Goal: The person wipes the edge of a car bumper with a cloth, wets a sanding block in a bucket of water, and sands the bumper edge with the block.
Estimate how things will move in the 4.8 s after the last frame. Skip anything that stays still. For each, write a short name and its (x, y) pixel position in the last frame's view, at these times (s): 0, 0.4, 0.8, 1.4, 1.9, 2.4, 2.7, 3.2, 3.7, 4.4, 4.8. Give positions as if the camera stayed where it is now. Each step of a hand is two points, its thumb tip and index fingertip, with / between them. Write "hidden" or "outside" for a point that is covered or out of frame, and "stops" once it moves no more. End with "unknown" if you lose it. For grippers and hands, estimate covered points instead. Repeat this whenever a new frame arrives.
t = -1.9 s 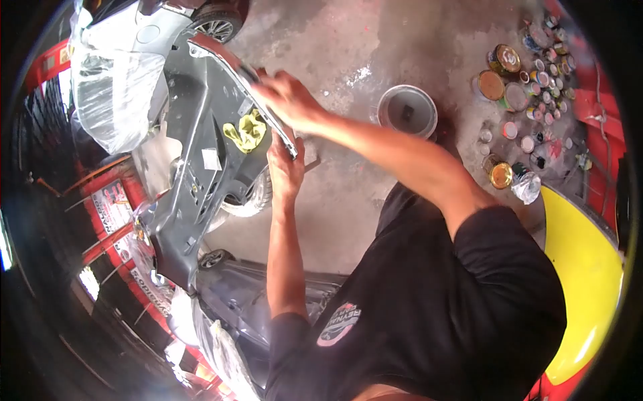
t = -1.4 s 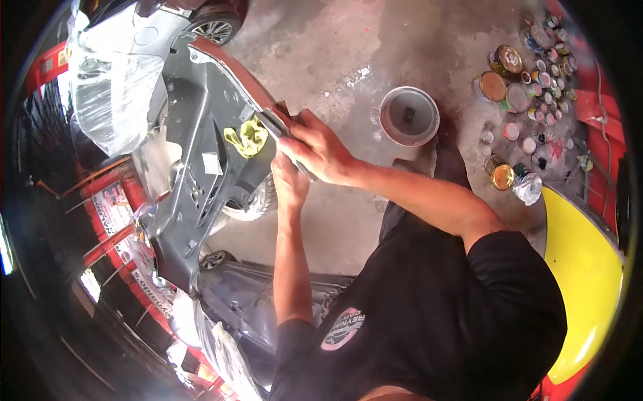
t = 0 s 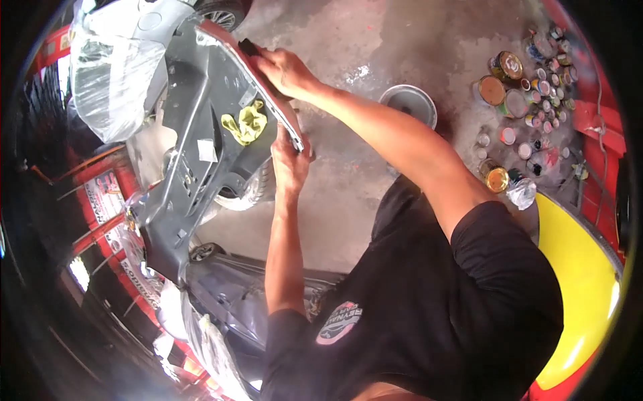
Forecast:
sanding block with sandpaper: (251, 51) (251, 53) (257, 60) (287, 108) (243, 47) (230, 41) (211, 32) (228, 44) (253, 78) (238, 54) (240, 57)
left hand: (303, 134)/(287, 107) (302, 133)/(287, 108) (302, 131)/(288, 106) (304, 130)/(285, 100) (301, 131)/(289, 112) (297, 131)/(281, 109) (300, 143)/(281, 113) (292, 144)/(268, 110) (296, 135)/(285, 116) (295, 140)/(273, 110) (296, 140)/(268, 104)
right hand: (258, 66)/(254, 61) (255, 62)/(252, 60) (264, 78)/(268, 79) (282, 109)/(278, 99) (249, 66)/(252, 66) (234, 55)/(242, 61) (223, 41)/(225, 46) (233, 61)/(238, 66) (245, 80)/(244, 76) (240, 71)/(244, 71) (244, 73)/(250, 76)

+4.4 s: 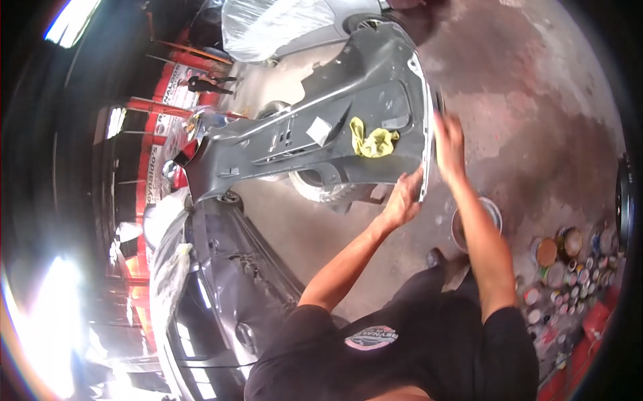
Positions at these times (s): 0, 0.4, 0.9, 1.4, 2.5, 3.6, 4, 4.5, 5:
sanding block with sandpaper: (439, 105) (439, 109) (439, 161) (431, 164) (504, 227) (423, 209) (435, 217) (439, 197) (483, 250)
yellow cloth: (373, 141) (373, 141) (373, 141) (373, 141) (374, 141) (439, 82) (435, 155) (384, 153) (396, 149)
left hand: (421, 191)/(425, 160) (420, 192)/(425, 153) (422, 190)/(427, 158) (429, 185)/(429, 161) (376, 136)/(357, 127) (424, 79)/(432, 62) (425, 182)/(435, 181) (358, 146)/(365, 140) (397, 218)/(393, 201)
right hand: (434, 118)/(431, 118) (435, 123)/(432, 125) (428, 171)/(434, 158) (422, 176)/(422, 150) (508, 217)/(512, 206) (411, 199)/(416, 165) (417, 194)/(421, 179) (435, 202)/(440, 186) (490, 236)/(486, 239)

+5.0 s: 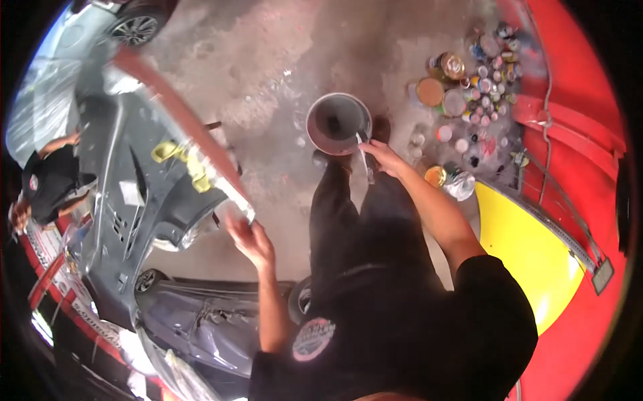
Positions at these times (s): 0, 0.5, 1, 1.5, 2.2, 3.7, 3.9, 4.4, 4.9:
sanding block with sandpaper: (365, 158) (341, 109) (345, 123) (361, 92) (223, 86) (124, 49) (136, 112) (111, 83) (138, 106)
left hand: (249, 221)/(230, 211) (315, 233)/(310, 232) (301, 234)/(292, 231) (239, 250)/(233, 244) (214, 213)/(157, 203) (197, 173)/(166, 138) (198, 166)/(153, 134) (200, 175)/(153, 132) (196, 182)/(151, 139)
right hand: (360, 140)/(359, 144) (339, 111)/(341, 100) (340, 120)/(345, 121) (353, 95)/(353, 73) (229, 108)/(214, 55) (125, 95)/(103, 50) (149, 143)/(116, 104) (139, 123)/(108, 93) (148, 131)/(114, 106)

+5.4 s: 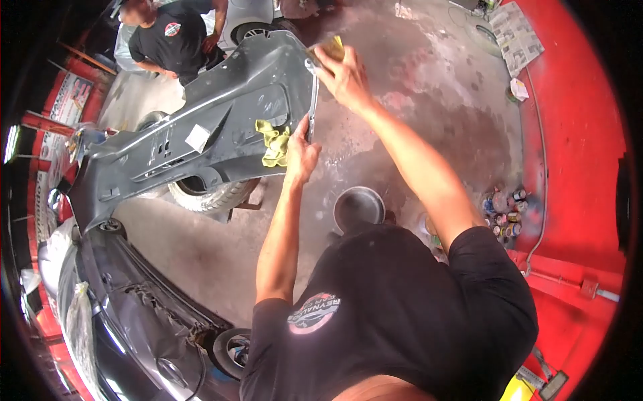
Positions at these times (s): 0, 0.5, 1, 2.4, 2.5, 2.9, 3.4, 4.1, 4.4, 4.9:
sanding block with sandpaper: (328, 53) (341, 41) (328, 73) (395, 132) (399, 134) (397, 128) (355, 99) (324, 95) (320, 102) (314, 110)
left hand: (315, 143)/(310, 111) (315, 143)/(311, 110) (316, 146)/(312, 112) (316, 87)/(307, 78) (319, 83)/(311, 76) (318, 74)/(317, 79) (316, 124)/(302, 106) (312, 159)/(304, 119) stops
right hand: (318, 71)/(318, 50) (328, 56)/(331, 37) (329, 88)/(320, 70) (391, 131)/(396, 118) (394, 133)/(399, 120) (392, 128)/(397, 113) (346, 102)/(359, 82) (307, 106)/(318, 84) (304, 110)/(313, 87) (303, 116)/(309, 93)

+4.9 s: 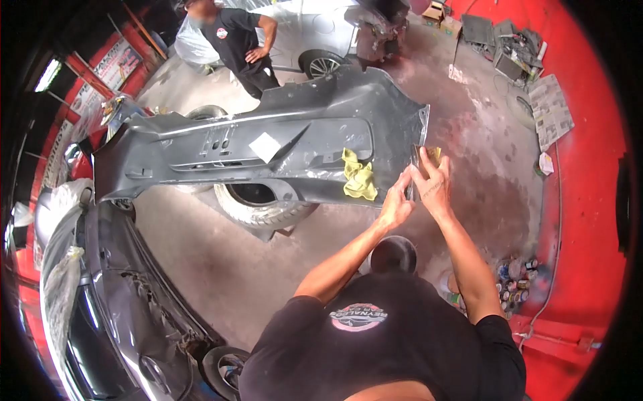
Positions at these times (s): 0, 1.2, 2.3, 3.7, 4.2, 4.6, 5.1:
sanding block with sandpaper: (427, 159) (432, 148) (462, 195) (437, 139) (426, 156) (425, 161) (434, 131)
left hand: (410, 201)/(410, 164) (412, 199)/(413, 164) (423, 123)/(422, 128) (413, 206)/(413, 171) (408, 202)/(409, 167) (409, 201)/(409, 166) (412, 199)/(411, 164)
right hand: (416, 162)/(425, 143) (421, 156)/(429, 137) (462, 187)/(465, 177) (424, 157)/(431, 136) (417, 163)/(424, 141) (415, 166)/(422, 144) (422, 147)/(429, 129)

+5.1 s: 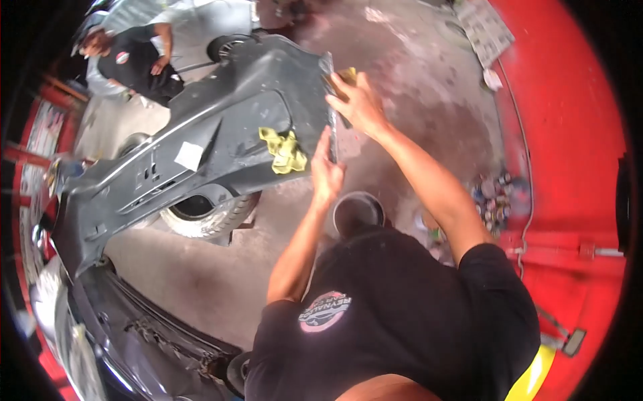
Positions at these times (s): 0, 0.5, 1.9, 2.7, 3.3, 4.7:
sanding block with sandpaper: (342, 83) (340, 108) (339, 72) (347, 83) (342, 115) (343, 138)
left hand: (341, 163)/(328, 127) (340, 160)/(329, 126) (341, 161)/(331, 126) (352, 163)/(332, 128) (340, 172)/(338, 162) (335, 166)/(332, 144)
right hand: (331, 106)/(335, 83) (332, 120)/(333, 96) (333, 97)/(332, 72) (340, 102)/(338, 79) (337, 143)/(333, 117) (334, 160)/(334, 136)

